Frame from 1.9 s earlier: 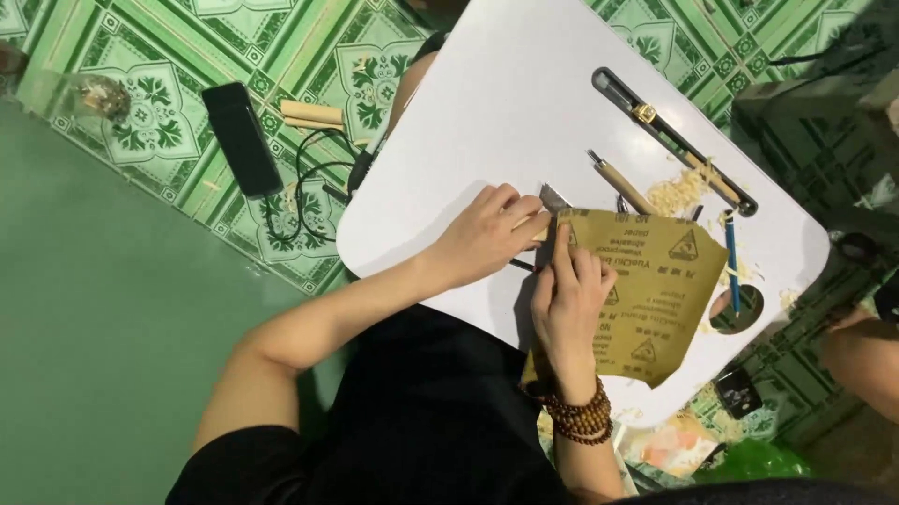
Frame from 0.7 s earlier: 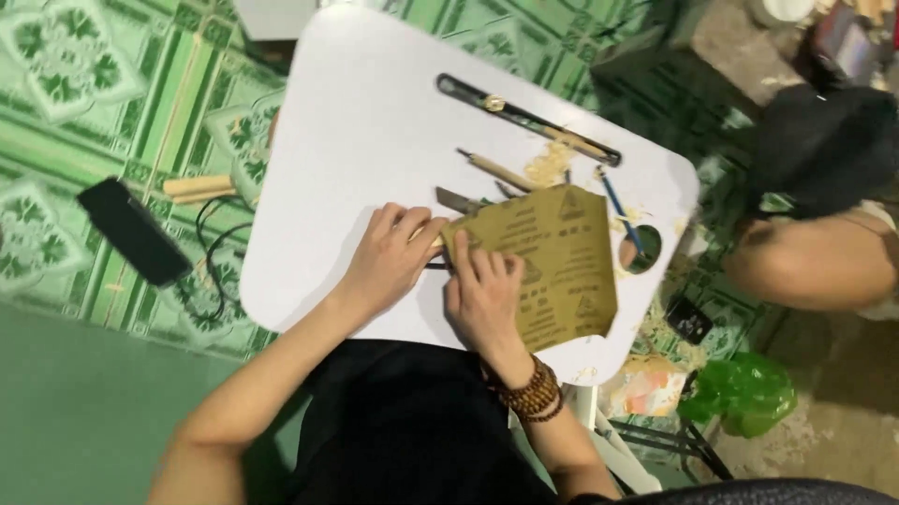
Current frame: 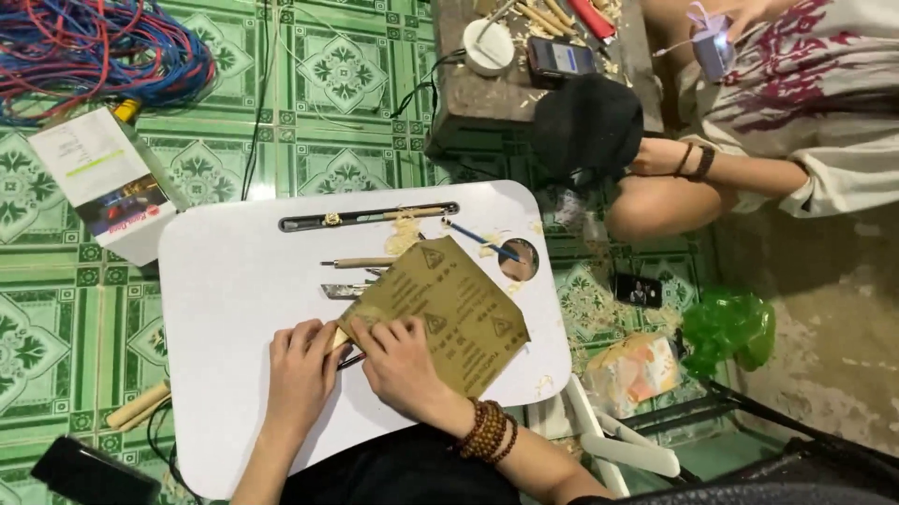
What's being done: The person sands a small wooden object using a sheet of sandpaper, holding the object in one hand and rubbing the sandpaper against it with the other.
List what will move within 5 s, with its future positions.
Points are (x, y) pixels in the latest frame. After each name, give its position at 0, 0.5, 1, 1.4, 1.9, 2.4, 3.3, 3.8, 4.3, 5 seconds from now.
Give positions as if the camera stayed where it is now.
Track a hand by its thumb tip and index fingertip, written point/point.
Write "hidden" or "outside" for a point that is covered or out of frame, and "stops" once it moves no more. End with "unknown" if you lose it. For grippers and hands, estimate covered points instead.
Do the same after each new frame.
sheet of sandpaper with olive printed back: (438, 311) (431, 313) (427, 308) (426, 303) (431, 303) (441, 313) (446, 346) (477, 268) (560, 282) (483, 283)
small carved wooden piece: (334, 339) (329, 344) (331, 340) (330, 342) (330, 343) (341, 346) (401, 365) (405, 363) (405, 360) (386, 339)
left hand: (342, 347)/(334, 324) (342, 347)/(334, 328) (344, 345)/(335, 330) (344, 342)/(336, 332) (342, 341)/(334, 327) (354, 360)/(342, 327) (413, 376)/(420, 324) (418, 377)/(425, 330) (419, 370)/(419, 321) (402, 352)/(399, 308)
right hand: (368, 352)/(355, 320) (366, 350)/(347, 321) (357, 343)/(341, 312) (360, 344)/(340, 312) (371, 348)/(349, 320) (432, 342)/(422, 305) (467, 383)/(448, 334) (496, 333)/(517, 317) (473, 332)/(443, 337) (424, 338)/(420, 322)

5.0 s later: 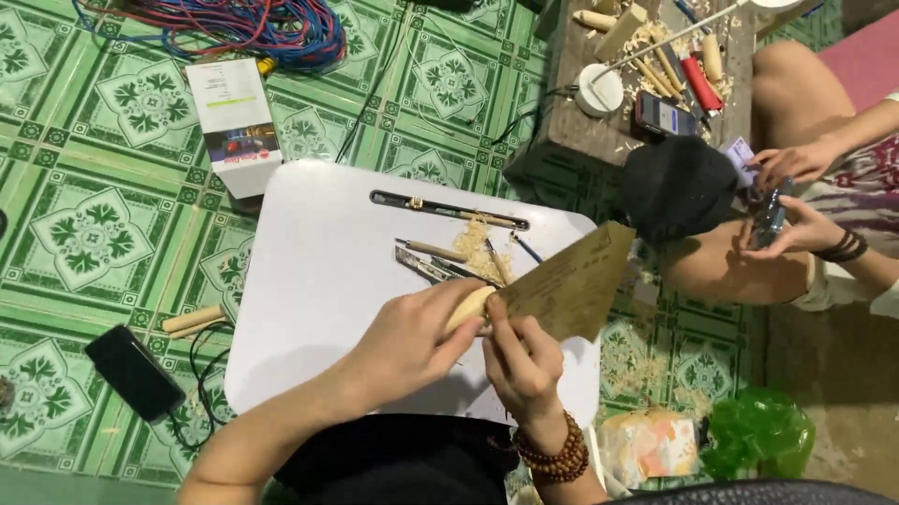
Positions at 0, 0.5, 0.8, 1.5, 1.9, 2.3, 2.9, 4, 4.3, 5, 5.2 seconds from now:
sheet of sandpaper with olive printed back: (565, 288) (540, 309) (548, 310) (486, 298) (470, 290) (472, 288) (475, 289) (479, 297) (480, 293) (480, 298) (481, 302)
small carved wooden piece: (466, 309) (456, 308) (446, 309) (370, 293) stops
left hand: (480, 324)/(485, 286) (487, 329)/(472, 285) (476, 320)/(466, 290) (372, 302)/(373, 284) (376, 299)/(372, 281) stops
right hand: (491, 323)/(499, 304) (483, 336)/(488, 295) (467, 334)/(482, 299) (409, 292)/(403, 276) (394, 294)/(386, 270) (394, 299)/(386, 274) (394, 299)/(387, 272) (399, 308)/(391, 280) (397, 303)/(389, 276) (394, 302)/(387, 276) (407, 316)/(393, 288)

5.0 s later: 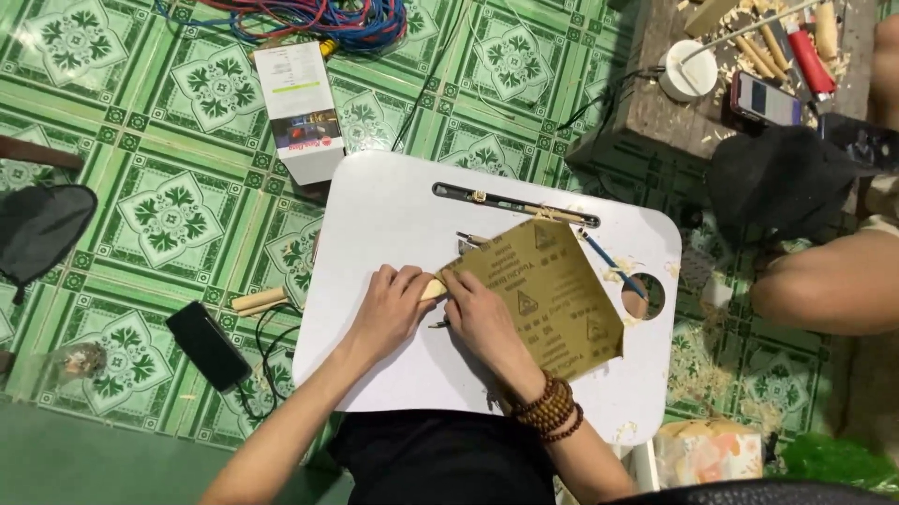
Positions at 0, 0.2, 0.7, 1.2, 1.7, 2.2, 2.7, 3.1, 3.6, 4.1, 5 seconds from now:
left hand: (432, 299)/(430, 279) (436, 300)/(432, 279) (435, 287)/(431, 266) (436, 286)/(432, 269) (436, 280)/(428, 271) (436, 282)/(427, 274) stops
right hand: (449, 301)/(442, 273) (462, 315)/(449, 286) (470, 300)/(460, 278) (455, 302)/(448, 274) (455, 300)/(449, 269) (451, 290)/(447, 263) (453, 299)/(449, 270) (452, 295)/(448, 265) (453, 306)/(447, 280) (472, 297)/(464, 269) (462, 301)/(453, 277)

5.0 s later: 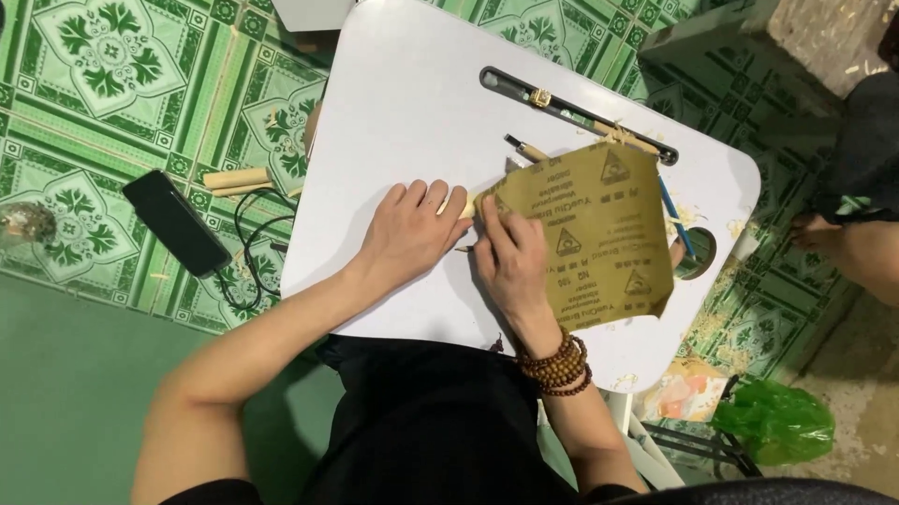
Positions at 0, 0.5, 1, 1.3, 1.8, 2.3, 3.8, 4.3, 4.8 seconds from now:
sheet of sandpaper with olive printed back: (583, 236) (578, 242) (573, 248) (570, 253) (581, 240) (576, 247) (579, 226) (576, 248) (583, 235)
small carved wooden piece: (462, 206) (462, 217) (462, 227) (465, 219) (461, 226) stops
right hand: (490, 233)/(485, 203) (488, 240)/(481, 212) (483, 245)/(476, 214) (480, 254)/(474, 226) (481, 244)/(475, 210) (485, 258)/(476, 226) (483, 238)/(473, 209) (486, 258)/(478, 227) (485, 240)/(478, 210)

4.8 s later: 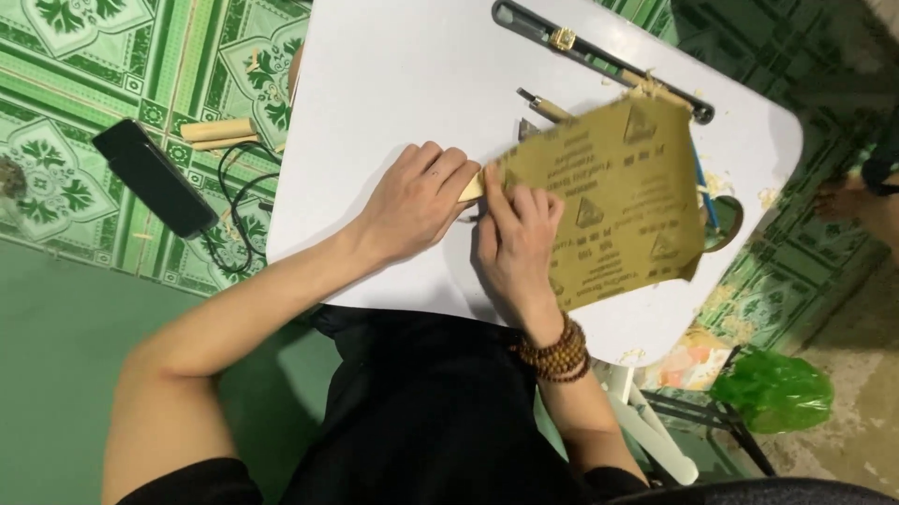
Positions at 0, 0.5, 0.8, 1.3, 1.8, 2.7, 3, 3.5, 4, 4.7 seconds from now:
sheet of sandpaper with olive printed back: (604, 202) (614, 202) (615, 203) (610, 219) (644, 219) (593, 266) (596, 264) (597, 263) (596, 256) (596, 255)
small carved wooden piece: (468, 188) (472, 188) (472, 189) (474, 193) (478, 197) (435, 199) stops
left hand: (475, 194)/(473, 169) (479, 194)/(476, 168) (478, 198)/(474, 171) (479, 201)/(477, 176) (487, 208)/(481, 178) (161, 198)/(141, 215) (213, 223)/(195, 239) (203, 233)/(201, 239) (194, 232)/(198, 232) (184, 234)/(191, 230)
right hand: (493, 206)/(486, 171) (499, 215)/(489, 176) (495, 209)/(486, 168) (499, 229)/(490, 189) (594, 269)/(596, 249) (527, 254)/(530, 224) (531, 253)/(531, 223) (533, 252)/(533, 224) stops

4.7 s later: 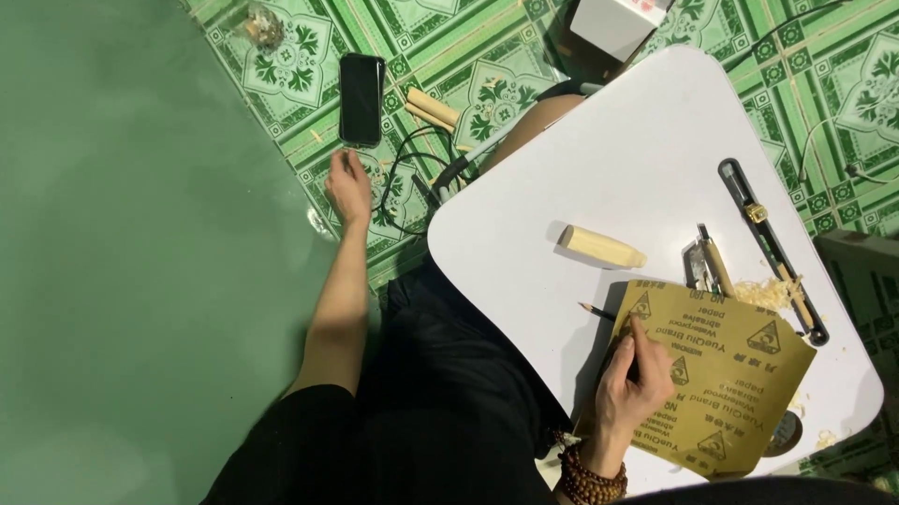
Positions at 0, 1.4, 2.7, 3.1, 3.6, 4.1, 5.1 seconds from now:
black smartphone: (361, 101) (482, 181) (526, 69) (554, 74) (553, 79) (547, 81) (346, 93)
left hand: (352, 152)/(355, 153) (436, 235)/(466, 151) (440, 141)/(464, 138) (446, 140)/(465, 148) (444, 141)/(463, 153) (452, 143)/(458, 133) (373, 123)/(329, 105)
right hand: (628, 340)/(637, 322) (661, 223)/(553, 166) (484, 80)/(528, 31) (513, 84)/(563, 40) (492, 84)/(536, 43) (495, 88)/(555, 46) unknown

